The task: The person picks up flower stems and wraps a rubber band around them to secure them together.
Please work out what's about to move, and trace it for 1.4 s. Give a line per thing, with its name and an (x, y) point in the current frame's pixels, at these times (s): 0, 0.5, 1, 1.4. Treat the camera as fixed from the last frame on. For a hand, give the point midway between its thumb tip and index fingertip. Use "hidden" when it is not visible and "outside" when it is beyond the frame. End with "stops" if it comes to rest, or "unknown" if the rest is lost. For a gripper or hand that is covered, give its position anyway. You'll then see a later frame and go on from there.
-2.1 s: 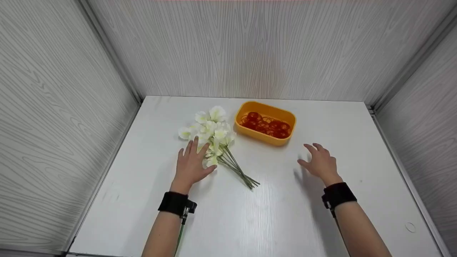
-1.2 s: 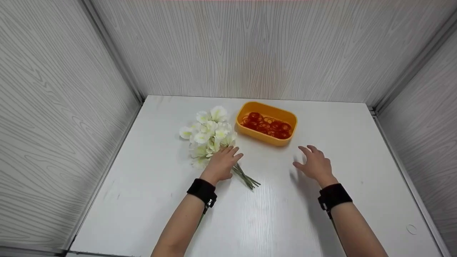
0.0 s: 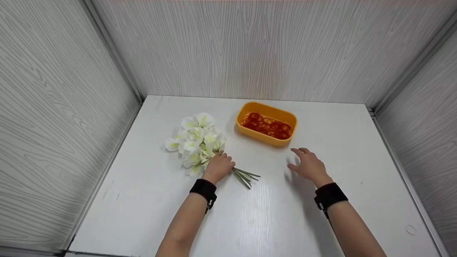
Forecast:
bunch of white artificial flowers: (203, 151) (197, 158) stops

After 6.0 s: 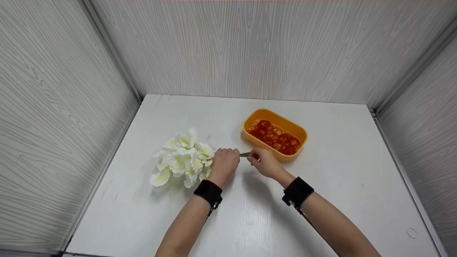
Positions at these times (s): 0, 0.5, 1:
right hand: (245, 156) (239, 168) (241, 177)

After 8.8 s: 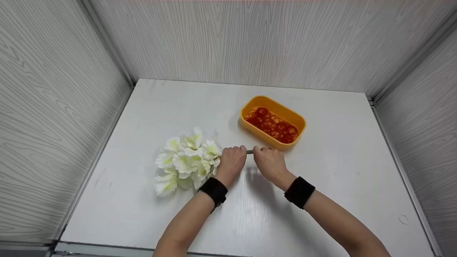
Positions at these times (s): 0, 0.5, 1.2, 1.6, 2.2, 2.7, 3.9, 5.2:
bunch of white artificial flowers: (200, 160) (199, 160) (198, 159) (199, 157) (201, 148) (197, 148) (197, 154) (196, 143)
red rubber band: (257, 151) (253, 148) (254, 150) (261, 157) (267, 157) (262, 148) (249, 143) (262, 153)
left hand: (238, 150) (237, 144) (236, 142) (236, 147) (237, 153) (233, 145) (237, 139) (232, 144)
right hand: (254, 150) (248, 156) (246, 158) (260, 154) (265, 149) (261, 141) (242, 154) (267, 146)

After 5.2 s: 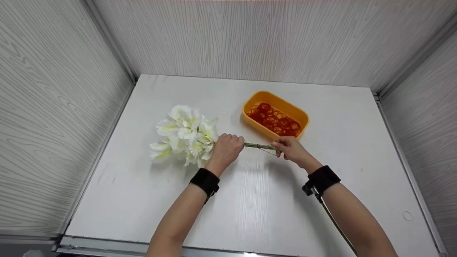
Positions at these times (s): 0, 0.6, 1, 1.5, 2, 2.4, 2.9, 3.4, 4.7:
bunch of white artificial flowers: (198, 138) (195, 140) (195, 147) (196, 148) (198, 150) (196, 152) (195, 156) (199, 155) (197, 140)
red rubber band: (264, 149) (263, 147) (261, 145) (256, 144) (258, 143) (258, 140) (255, 142) (259, 140) (262, 151)
right hand: (269, 142) (269, 140) (264, 140) (250, 145) (246, 150) (251, 150) (250, 152) (254, 147) (266, 145)

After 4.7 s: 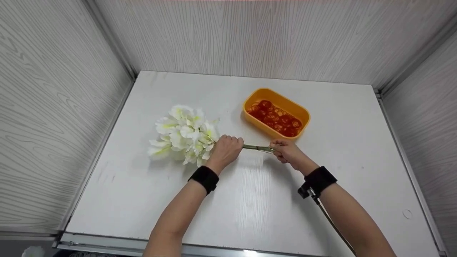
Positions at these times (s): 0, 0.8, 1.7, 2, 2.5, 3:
bunch of white artificial flowers: (198, 138) (196, 144) (204, 148) (200, 150) stops
red rubber band: (263, 149) (261, 148) (256, 145) (260, 139) stops
left hand: (232, 141) (231, 144) (245, 142) (240, 138) stops
right hand: (267, 143) (269, 143) (252, 145) stops

